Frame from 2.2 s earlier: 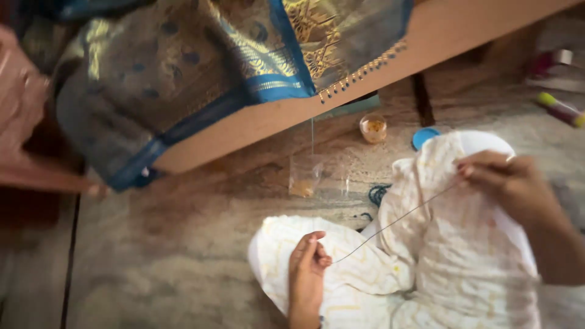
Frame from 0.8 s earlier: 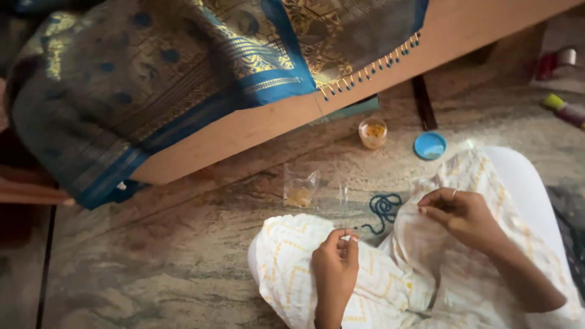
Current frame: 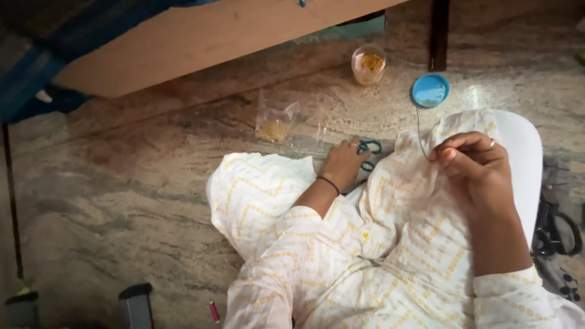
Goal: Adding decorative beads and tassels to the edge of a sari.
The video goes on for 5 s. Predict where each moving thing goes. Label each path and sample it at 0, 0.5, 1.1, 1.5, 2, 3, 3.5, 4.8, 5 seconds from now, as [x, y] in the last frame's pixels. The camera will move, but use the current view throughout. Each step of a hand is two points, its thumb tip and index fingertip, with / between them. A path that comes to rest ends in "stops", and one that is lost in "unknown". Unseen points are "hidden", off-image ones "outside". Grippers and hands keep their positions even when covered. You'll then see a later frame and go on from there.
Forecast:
needle with teal thread: [427, 157] [431, 143] [444, 156] [355, 39] stops
strand of dark blue beads: [368, 152] [381, 121] [376, 102] [367, 105] [369, 102] [377, 111] [370, 96] [434, 125] [420, 108]
left hand: [357, 159]/[369, 150] [367, 125]/[381, 120] [342, 109]/[347, 105] [352, 124]/[345, 117] [356, 119]/[359, 115] [337, 110]/[342, 106] [352, 105]/[356, 101] [364, 102]/[363, 99] [367, 101]/[369, 98]
right hand: [449, 153]/[454, 149] [447, 154]/[451, 146] [451, 227]/[444, 225] [396, 146]/[386, 134] [374, 118]/[372, 116] [346, 156]/[345, 152] [372, 114]/[365, 105] [403, 113]/[405, 101] [383, 113]/[381, 105]

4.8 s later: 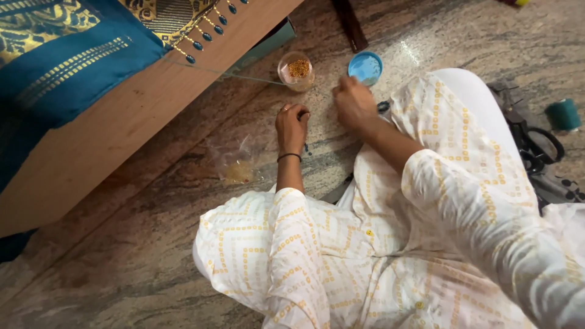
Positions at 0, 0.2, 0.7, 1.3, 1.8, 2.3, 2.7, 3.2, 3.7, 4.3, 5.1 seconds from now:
needle with teal thread: [268, 87] [268, 87] [268, 87] [268, 87] [268, 87] [268, 87] [268, 87] [268, 87] [268, 87] [423, 168] [428, 158]
strand of dark blue beads: [381, 107] [362, 97] [344, 92] [346, 97] [348, 97] [362, 102] [372, 98] [390, 91] stops
left hand: [309, 115]/[306, 112] [311, 113]/[312, 110] [311, 110]/[312, 106] [311, 108]/[309, 105] [312, 108]/[311, 105] [310, 109]/[309, 106] [310, 108]/[310, 101] [295, 120]/[294, 108] [305, 131]/[303, 120] [313, 132]/[316, 125] [297, 69]/[296, 72]
right hand: [349, 108]/[345, 97] [331, 116]/[326, 110] [346, 103]/[348, 104] [351, 117]/[359, 113] [357, 121]/[361, 119] [386, 80]/[397, 76] [371, 92]/[375, 84] [324, 173]/[327, 171] [325, 155]/[323, 148] [409, 206]/[413, 204] [424, 210]/[415, 210]

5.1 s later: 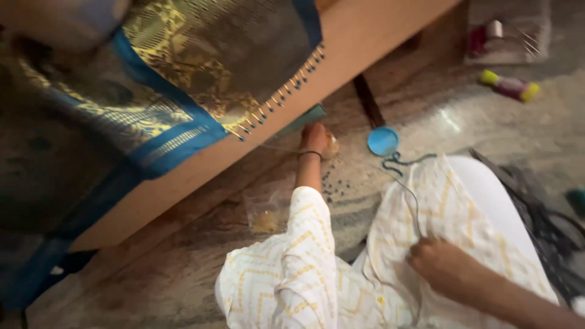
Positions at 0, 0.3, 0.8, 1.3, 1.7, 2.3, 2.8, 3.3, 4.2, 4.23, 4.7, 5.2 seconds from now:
needle with teal thread: [417, 215] [430, 199] [436, 192] [424, 195] [408, 209] [422, 204] [430, 203] [425, 204] [410, 196] [411, 196] [422, 191] [422, 187]
left hand: [323, 127]/[322, 130] [334, 132]/[332, 133] [331, 132]/[327, 131] [330, 126]/[327, 120] [321, 113]/[310, 111] [355, 193]/[353, 186] [360, 198]/[362, 189] [376, 199]/[378, 185] [375, 195]/[373, 184] [375, 195]/[373, 183] [382, 190]/[381, 182] [384, 187]/[382, 179]
right hand: [429, 268]/[421, 267] [427, 261]/[423, 258] [432, 256]/[430, 255] [424, 253]/[424, 247] [417, 257]/[419, 252] [429, 241]/[418, 239] [433, 236]/[424, 233] [425, 201]/[418, 195] [403, 208]/[408, 207] [403, 208]/[408, 208] [411, 205]/[414, 200] [408, 197]/[414, 196]

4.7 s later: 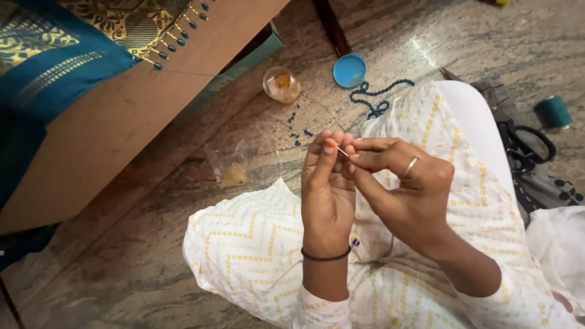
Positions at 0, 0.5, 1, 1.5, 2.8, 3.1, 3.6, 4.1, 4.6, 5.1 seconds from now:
needle with teal thread: [344, 152] [348, 145] [333, 144] [365, 135] [477, 63] [476, 73] [330, 146] [276, 189] [258, 204] [259, 198]
left hand: [327, 144]/[326, 133] [330, 140]/[329, 130] [320, 139]/[319, 127] [337, 119]/[337, 115] [340, 90]/[344, 79] [342, 85]/[339, 85] [312, 146]/[318, 142] [268, 178]/[275, 172] [256, 191]/[262, 183] [241, 188]/[249, 163]
right hand: [356, 162]/[357, 156] [354, 152]/[360, 150] [341, 153]/[347, 155] [380, 142]/[382, 133] [504, 66]/[514, 66] [502, 68]/[508, 65] [349, 153]/[346, 149] [296, 200]/[301, 202] [278, 215]/[276, 211] [279, 214]/[278, 207]

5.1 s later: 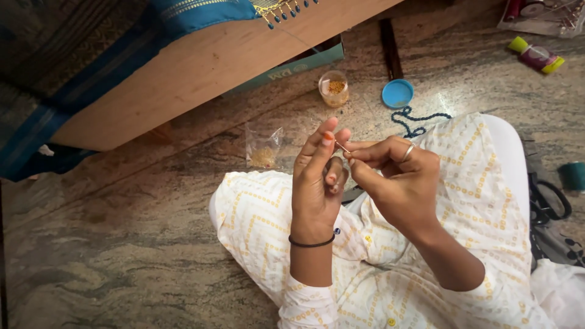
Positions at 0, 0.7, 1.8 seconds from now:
needle with teal thread: [343, 147] [344, 147] [361, 143]
left hand: [324, 139]/[333, 124] [327, 138]/[335, 122] [362, 153]/[348, 114]
right hand: [355, 163]/[356, 157] [357, 161]/[359, 156] [371, 152]/[368, 143]

